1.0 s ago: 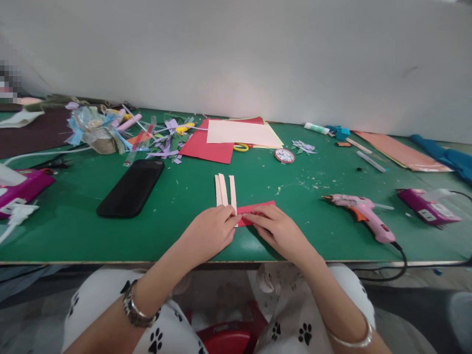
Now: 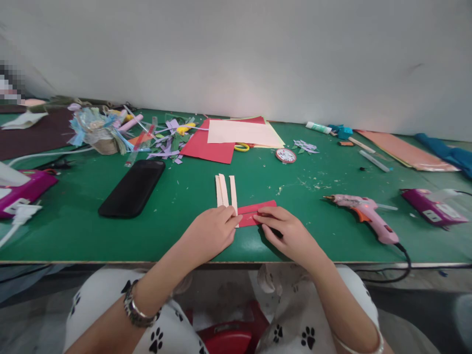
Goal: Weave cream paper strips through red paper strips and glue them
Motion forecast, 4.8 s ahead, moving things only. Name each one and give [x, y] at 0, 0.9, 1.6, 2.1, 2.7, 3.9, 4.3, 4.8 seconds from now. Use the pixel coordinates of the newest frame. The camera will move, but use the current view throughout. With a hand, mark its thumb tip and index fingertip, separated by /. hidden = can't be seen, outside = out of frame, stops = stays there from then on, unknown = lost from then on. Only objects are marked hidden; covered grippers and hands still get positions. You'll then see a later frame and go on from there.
right hand: [264, 225]/[251, 219] [255, 239]/[246, 220] [254, 239]/[244, 221] [265, 225]/[258, 216] [252, 215]/[255, 213] [251, 216]/[252, 219] [256, 213]/[253, 220] [252, 218]/[252, 219]

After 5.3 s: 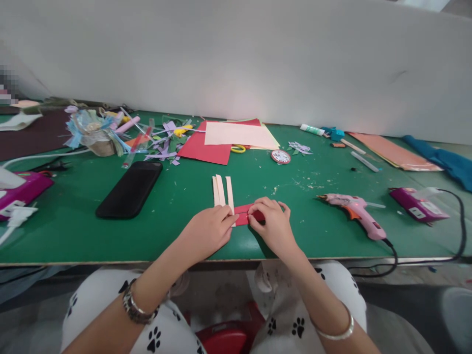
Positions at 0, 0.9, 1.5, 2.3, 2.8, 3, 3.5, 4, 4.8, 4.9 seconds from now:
left hand: [229, 225]/[234, 223] [230, 226]/[235, 223] [230, 225]/[234, 224] [229, 225]/[235, 222] [229, 226]/[234, 224] [230, 225]/[235, 222] [230, 225]/[235, 223] [230, 228]/[236, 220] [229, 226]/[232, 205] [228, 226]/[231, 206]
right hand: [250, 214]/[249, 218] [253, 215]/[249, 217] [251, 215]/[250, 218] [256, 214]/[252, 217] [251, 213]/[251, 216] [259, 213]/[254, 216] [262, 211]/[255, 214] [258, 216]/[249, 209] [238, 249]/[234, 216] [238, 249]/[234, 216]

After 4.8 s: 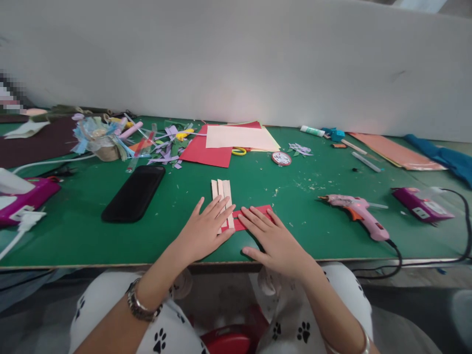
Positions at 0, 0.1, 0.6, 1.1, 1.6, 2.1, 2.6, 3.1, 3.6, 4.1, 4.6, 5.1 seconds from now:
left hand: [232, 228]/[234, 208] [231, 229]/[233, 208] [236, 229]/[236, 205] [231, 225]/[233, 204] [227, 229]/[233, 208] [232, 217]/[234, 216] [234, 216]/[232, 222] [237, 232]/[234, 225] [226, 233]/[231, 214] [229, 231]/[233, 207] [230, 233]/[230, 207] [227, 234]/[226, 217]
right hand: [241, 251]/[236, 218] [241, 251]/[236, 218] [242, 246]/[236, 219] [236, 236]/[233, 212] [237, 236]/[232, 212] [241, 215]/[235, 219] [239, 215]/[238, 226] [251, 217]/[246, 224] [244, 238]/[242, 225] [242, 226]/[237, 212] [244, 226]/[238, 217] [234, 234]/[235, 216]

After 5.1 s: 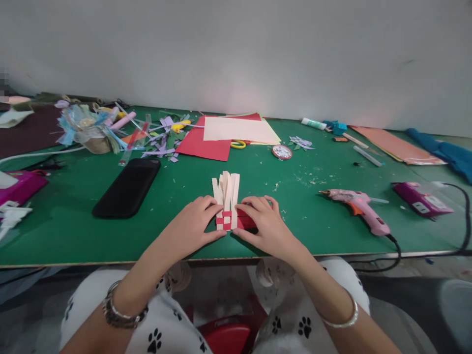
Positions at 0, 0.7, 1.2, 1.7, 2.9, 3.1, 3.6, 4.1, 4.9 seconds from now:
left hand: [226, 230]/[225, 212] [222, 232]/[227, 217] [219, 227]/[227, 214] [219, 224]/[226, 219] [213, 211]/[226, 208] [212, 210]/[226, 203] [222, 216]/[227, 200] [223, 220]/[226, 208] [224, 220]/[229, 208]
right hand: [234, 229]/[234, 211] [234, 227]/[229, 219] [234, 210]/[228, 211] [231, 212]/[225, 207] [231, 213]/[224, 208] [231, 213]/[225, 208] [232, 214]/[226, 209] [234, 185]/[223, 175] [225, 182]/[229, 188]

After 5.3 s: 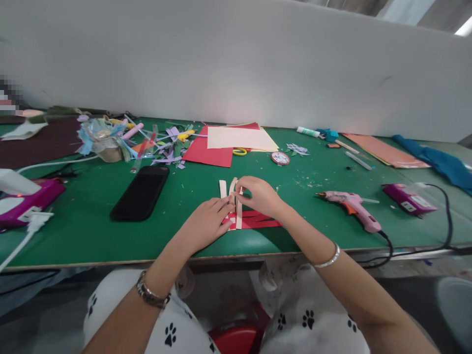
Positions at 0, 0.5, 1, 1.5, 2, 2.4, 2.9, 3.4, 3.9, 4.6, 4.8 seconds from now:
right hand: [236, 194]/[236, 197] [232, 187]/[231, 187] [243, 203]/[234, 195] [246, 227]/[240, 210] [242, 219]/[237, 209] [242, 220]/[233, 208] [239, 193]/[232, 181] [235, 177]/[226, 173] [237, 182]/[229, 182] [241, 187]/[234, 184] [247, 210]/[240, 208]

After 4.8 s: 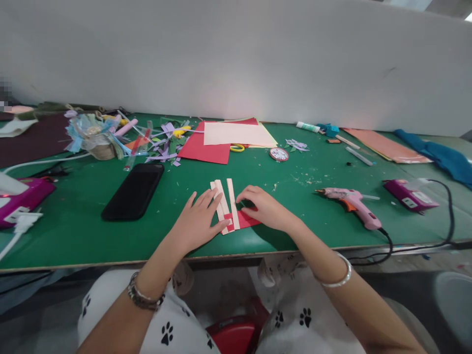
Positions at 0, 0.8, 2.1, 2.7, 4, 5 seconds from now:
left hand: [226, 219]/[222, 196] [225, 217]/[226, 195] [232, 220]/[230, 197] [227, 222]/[222, 196] [232, 225]/[237, 205] [234, 222]/[237, 203]
right hand: [244, 207]/[236, 206] [238, 214]/[231, 218] [243, 221]/[232, 218] [244, 222]/[231, 218] [243, 222]/[232, 218] [247, 221]/[238, 210]

